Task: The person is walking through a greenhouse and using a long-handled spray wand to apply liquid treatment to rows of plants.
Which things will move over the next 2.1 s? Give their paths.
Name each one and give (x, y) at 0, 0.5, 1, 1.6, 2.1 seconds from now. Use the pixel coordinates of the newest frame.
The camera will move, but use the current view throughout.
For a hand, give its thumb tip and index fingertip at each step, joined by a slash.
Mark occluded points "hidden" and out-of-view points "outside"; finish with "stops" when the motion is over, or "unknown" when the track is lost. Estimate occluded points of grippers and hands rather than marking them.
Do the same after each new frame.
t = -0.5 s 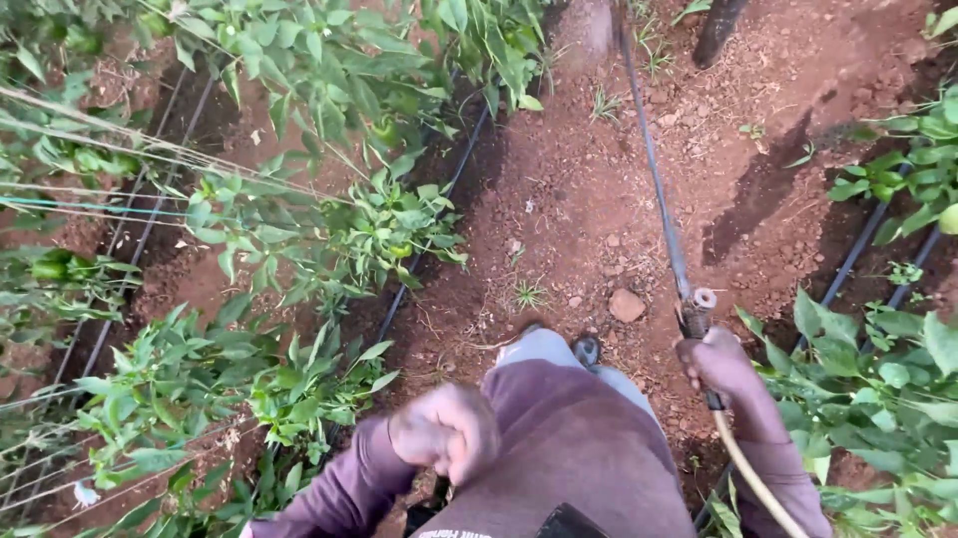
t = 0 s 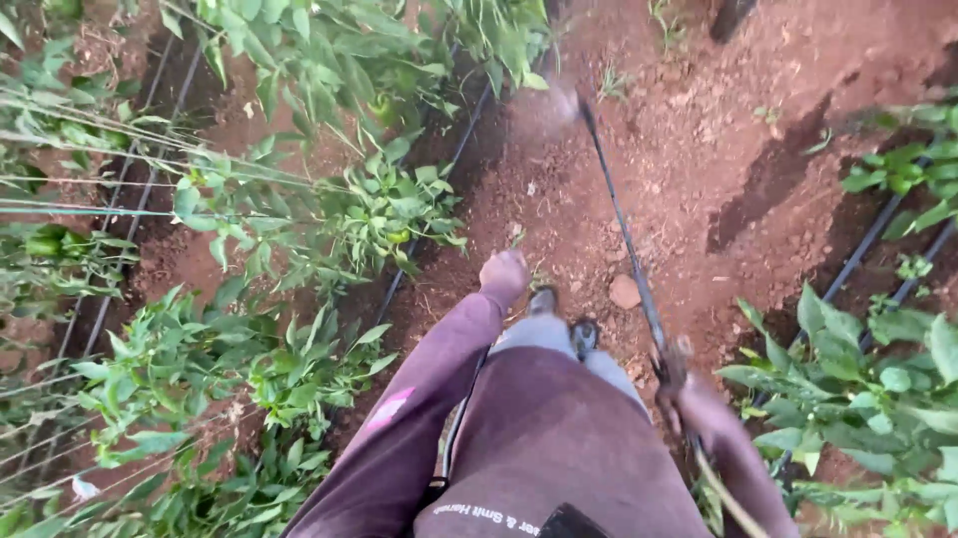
long metal spray wand: (638, 276) (636, 248) (724, 100) outside (745, 19)
black sprayer pump lever: (455, 421) (447, 343) (414, 276) (475, 327) (491, 274)
left hand: (523, 267)/(517, 267) (514, 219)/(510, 224) (472, 164)/(483, 183) (522, 166)/(517, 176) (538, 120)/(544, 123)
right hand: (658, 394)/(657, 382) (646, 346)/(643, 348) (703, 248)/(705, 224) (733, 69)/(749, 62) (785, 162)/(784, 181)

